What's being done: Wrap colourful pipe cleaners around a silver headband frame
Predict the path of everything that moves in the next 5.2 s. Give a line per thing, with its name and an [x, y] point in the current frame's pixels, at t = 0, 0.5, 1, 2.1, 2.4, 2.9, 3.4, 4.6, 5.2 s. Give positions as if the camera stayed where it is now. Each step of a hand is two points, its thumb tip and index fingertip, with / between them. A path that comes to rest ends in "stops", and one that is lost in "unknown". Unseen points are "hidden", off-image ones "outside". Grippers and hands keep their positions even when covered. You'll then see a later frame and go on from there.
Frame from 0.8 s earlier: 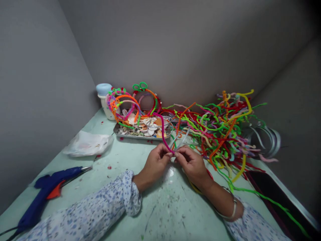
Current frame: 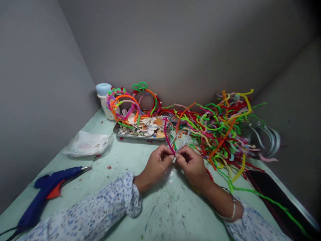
silver headband frame: [187, 139] [187, 139] [188, 137] [188, 137] [188, 138] [190, 140] [191, 142] [192, 143] [193, 143]
right hand: [176, 154]/[176, 158] [176, 153]/[177, 158] [178, 148]/[181, 156] [180, 146]/[181, 153] [180, 147]/[181, 153] [179, 148]/[179, 152] [180, 146]/[181, 150] stops

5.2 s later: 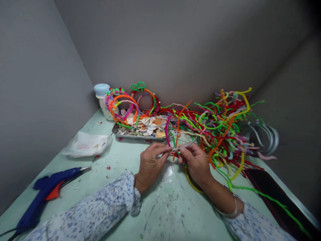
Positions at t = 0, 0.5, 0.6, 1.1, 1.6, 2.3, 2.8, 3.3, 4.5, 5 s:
magenta pipe cleaner: [166, 129] [167, 129] [167, 129] [167, 129] [168, 129] [171, 131] [171, 131] [171, 131] [173, 133] [174, 133]
silver headband frame: [192, 142] [192, 142] [193, 142] [192, 142] [193, 142] [193, 142] [193, 142] [194, 142] [193, 137] [199, 134]
left hand: [170, 152]/[173, 149] [170, 152]/[172, 150] [170, 152]/[172, 149] [172, 152]/[172, 149] [171, 151]/[172, 148] [171, 153]/[174, 150] [171, 152]/[174, 151] [170, 152]/[172, 150] [171, 154]/[172, 157] [173, 156]/[174, 158]
right hand: [180, 147]/[180, 150] [180, 148]/[179, 149] [180, 147]/[179, 149] [180, 148]/[179, 150] [180, 149]/[179, 149] [180, 150]/[178, 151] [178, 150]/[178, 151] [179, 150]/[179, 150] [179, 152]/[175, 149] [180, 154]/[175, 141]

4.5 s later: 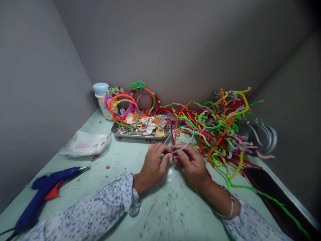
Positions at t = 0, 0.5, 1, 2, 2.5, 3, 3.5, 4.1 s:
magenta pipe cleaner: [172, 132] [173, 132] [179, 133] [184, 136] [190, 134] [195, 137] [182, 134] [192, 140]
silver headband frame: [193, 137] [198, 133] [196, 132] [183, 130] [195, 136] [200, 137] [199, 135] [187, 135]
left hand: [170, 153]/[172, 156] [172, 155]/[173, 158] [170, 152]/[171, 154] [167, 149]/[167, 150] [171, 154]/[173, 156] [172, 155]/[174, 157] [172, 154]/[173, 157] [169, 150]/[169, 150]
right hand: [178, 152]/[174, 148] [179, 153]/[174, 141] [176, 156]/[174, 144] [177, 157]/[173, 153] [182, 145]/[181, 151] [178, 147]/[178, 140] [176, 149]/[173, 145] [173, 156]/[172, 151]

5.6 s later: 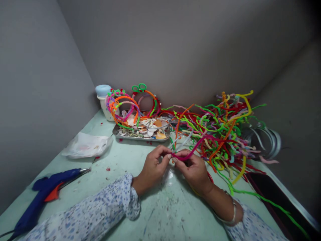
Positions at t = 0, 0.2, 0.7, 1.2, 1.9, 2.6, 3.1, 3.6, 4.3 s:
magenta pipe cleaner: [196, 147] [196, 146] [200, 156] [194, 158] [190, 143] [185, 137] [184, 138] [182, 136] [185, 137]
silver headband frame: [188, 139] [188, 139] [193, 142] [193, 142] [191, 143] [194, 141] stops
left hand: [170, 155]/[172, 156] [171, 155]/[172, 157] [170, 155]/[173, 156] [171, 155]/[173, 157] [172, 156]/[174, 159] [173, 157]/[174, 161] stops

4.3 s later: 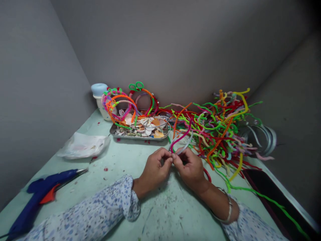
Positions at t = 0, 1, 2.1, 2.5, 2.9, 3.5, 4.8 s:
left hand: [172, 158]/[174, 160] [173, 156]/[173, 158] [170, 153]/[171, 152] stops
right hand: [174, 155]/[176, 156] [181, 150]/[179, 153] stops

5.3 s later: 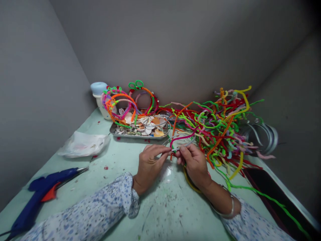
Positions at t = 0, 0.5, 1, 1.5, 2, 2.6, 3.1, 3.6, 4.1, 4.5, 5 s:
magenta pipe cleaner: [185, 137] [185, 138] [185, 139] [186, 139] [188, 139] [184, 138] [193, 153] [194, 157] [193, 153] [194, 154] [196, 156]
silver headband frame: [191, 143] [190, 142] [188, 139] [185, 139] [186, 139] [184, 129] [179, 131] [182, 135] [183, 136] [184, 137] [186, 138]
left hand: [169, 153]/[171, 150] [169, 153]/[172, 151] [171, 155]/[172, 154] [170, 155]/[172, 157] [170, 155]/[172, 155] [167, 152]/[169, 152] [165, 149]/[167, 150] [168, 152]/[170, 153] [168, 152]/[170, 154] [169, 152]/[170, 155] [169, 154]/[170, 157]
right hand: [181, 146]/[179, 153] [180, 146]/[179, 153] [179, 147]/[179, 155] [178, 147]/[177, 154] [177, 147]/[177, 154] [185, 141]/[183, 146] [178, 148]/[178, 151] [172, 151]/[171, 155] [173, 150]/[172, 153] [172, 151]/[172, 155] [174, 152]/[175, 157]

